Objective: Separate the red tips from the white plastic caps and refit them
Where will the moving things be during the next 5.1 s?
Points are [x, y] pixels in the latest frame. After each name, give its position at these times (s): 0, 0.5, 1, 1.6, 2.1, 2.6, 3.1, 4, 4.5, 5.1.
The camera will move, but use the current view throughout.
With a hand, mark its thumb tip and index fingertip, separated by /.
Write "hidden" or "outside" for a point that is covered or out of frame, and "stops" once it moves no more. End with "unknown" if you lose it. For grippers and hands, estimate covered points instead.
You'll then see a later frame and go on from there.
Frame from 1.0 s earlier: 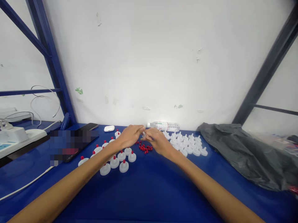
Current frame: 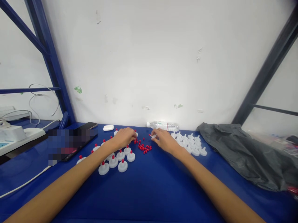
white plastic cap: hidden hidden [159, 132] [147, 133] [146, 130] [144, 131] [144, 131] [147, 138] stops
left hand: [134, 138]/[134, 142] [135, 134]/[135, 136] [137, 131]/[139, 132] [145, 130]/[145, 131] [142, 131]/[142, 135] [140, 133]/[140, 137] [137, 134]/[140, 138] [137, 137]/[136, 142] [137, 139]/[136, 142] [136, 140]/[136, 143]
right hand: [153, 138]/[152, 136] [156, 131]/[158, 133] [158, 134]/[157, 133] [148, 137]/[148, 138] [155, 136]/[149, 141] [152, 138]/[146, 142] [151, 138]/[145, 144] [148, 138]/[144, 137] [153, 141]/[145, 137] [166, 128]/[163, 127]

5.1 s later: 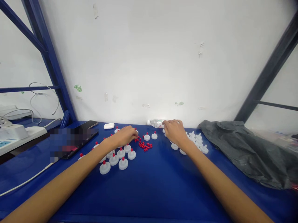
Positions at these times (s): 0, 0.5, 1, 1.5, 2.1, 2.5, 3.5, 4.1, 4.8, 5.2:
white plastic cap: [164, 131] [164, 131] [163, 130] [154, 129] [147, 131] [148, 132] [147, 128] [159, 134] stops
white plastic cap: hidden hidden hidden hidden hidden hidden hidden hidden [167, 133] [164, 125]
left hand: [136, 138]/[137, 141] [135, 138]/[137, 142] [136, 137]/[136, 139] [140, 128]/[142, 128] [143, 131]/[146, 132] [144, 131]/[143, 134] [146, 125]/[141, 139] [138, 140]/[136, 142] [135, 139]/[136, 142] [138, 134]/[138, 137]
right hand: [166, 126]/[163, 125] [164, 132]/[163, 129] [162, 131]/[162, 131] [153, 133]/[153, 131] [148, 136]/[148, 137] [147, 133]/[146, 130] [145, 132]/[144, 123] [159, 131]/[160, 132] [165, 134]/[166, 132] [163, 126]/[162, 120]

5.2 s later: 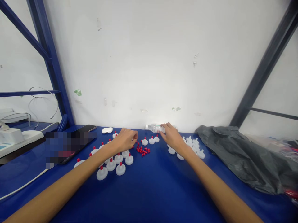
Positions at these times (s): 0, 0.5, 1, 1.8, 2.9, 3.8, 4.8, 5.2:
white plastic cap: [162, 130] [148, 137] [148, 135] [145, 136] [162, 139] stops
white plastic cap: hidden hidden hidden hidden hidden [169, 133] [147, 134] [146, 135]
left hand: [136, 139]/[137, 141] [145, 133]/[146, 134] [144, 133]/[145, 135] [143, 131]/[139, 140] [134, 145]/[131, 149] [137, 136]/[141, 137] [145, 133]/[145, 135] [145, 131]/[140, 141]
right hand: [161, 131]/[160, 125] [146, 141]/[144, 127] [147, 139]/[144, 128] [144, 139]/[145, 137] [161, 135]/[163, 137] [168, 134]/[170, 132] [145, 139]/[145, 132] [144, 140]/[141, 131]

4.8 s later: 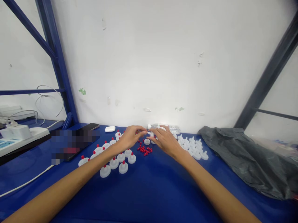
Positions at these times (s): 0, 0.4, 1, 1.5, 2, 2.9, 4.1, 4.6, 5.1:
white plastic cap: [150, 134] [149, 134] [147, 134] [162, 133] [157, 148] stops
white plastic cap: hidden hidden hidden hidden hidden [174, 133] [150, 134] [149, 133] [158, 134]
left hand: [148, 133]/[147, 135] [148, 130]/[143, 140] [147, 129]/[143, 140] [140, 139]/[142, 141] [137, 142]/[142, 146] [138, 137]/[142, 138] [147, 135]/[148, 135] [147, 131]/[142, 140] [144, 137]/[144, 142]
right hand: [148, 138]/[148, 131] [147, 139]/[144, 130] [146, 138]/[144, 132] [158, 131]/[159, 130] [161, 132]/[165, 137] [171, 133]/[172, 133] [151, 138]/[147, 134] [151, 136]/[148, 137] [153, 138]/[148, 137]

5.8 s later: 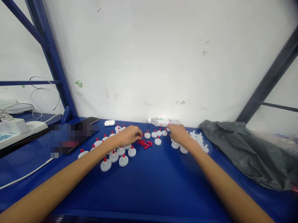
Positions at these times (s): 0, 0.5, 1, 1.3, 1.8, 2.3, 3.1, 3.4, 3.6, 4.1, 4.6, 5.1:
white plastic cap: hidden hidden hidden [178, 127] [151, 129] [147, 131] [146, 129] [146, 129] [146, 131] [141, 127] [136, 131] hidden
white plastic cap: hidden hidden hidden hidden hidden hidden hidden hidden hidden [174, 139] [173, 138] [166, 129]
left hand: [140, 138]/[142, 140] [140, 137]/[141, 140] [139, 138]/[141, 141] [140, 137]/[141, 139] [144, 127]/[143, 129] [146, 128]/[145, 130] [146, 125]/[141, 134] [145, 125]/[141, 133] [145, 126]/[141, 134] [140, 125]/[137, 128] [135, 132]/[138, 134] [138, 142]/[137, 142]
right hand: [174, 132]/[167, 129] [183, 127]/[179, 125] [177, 126]/[180, 130] [176, 125]/[180, 127] [153, 133]/[150, 133] [150, 136]/[150, 136] [155, 136]/[149, 139] [152, 134]/[152, 138] [148, 132]/[154, 135] [166, 123]/[168, 123] [170, 140]/[173, 138] [166, 131]/[165, 127]

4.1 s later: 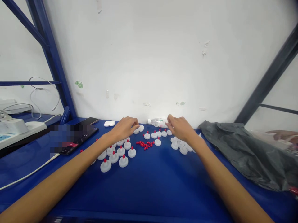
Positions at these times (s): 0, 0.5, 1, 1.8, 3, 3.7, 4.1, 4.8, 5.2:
white plastic cap: [141, 128] [135, 132] hidden hidden hidden hidden hidden hidden hidden
white plastic cap: [174, 140] [172, 139] [166, 130] [151, 135] [150, 133] [140, 135] [139, 135] hidden hidden
left hand: [140, 126]/[137, 129] [135, 133]/[138, 134] [137, 143]/[137, 143] [148, 133]/[148, 135] [148, 129]/[146, 135] [138, 132]/[142, 135] [138, 133]/[140, 135] [140, 137]/[143, 138] [140, 138]/[141, 139]
right hand: [165, 124]/[167, 124] [170, 141]/[172, 138] [165, 132]/[164, 128] [149, 139]/[150, 134] [147, 135]/[148, 130] [169, 123]/[171, 127] [176, 125]/[177, 128] [174, 130]/[179, 132] [176, 138]/[179, 136]

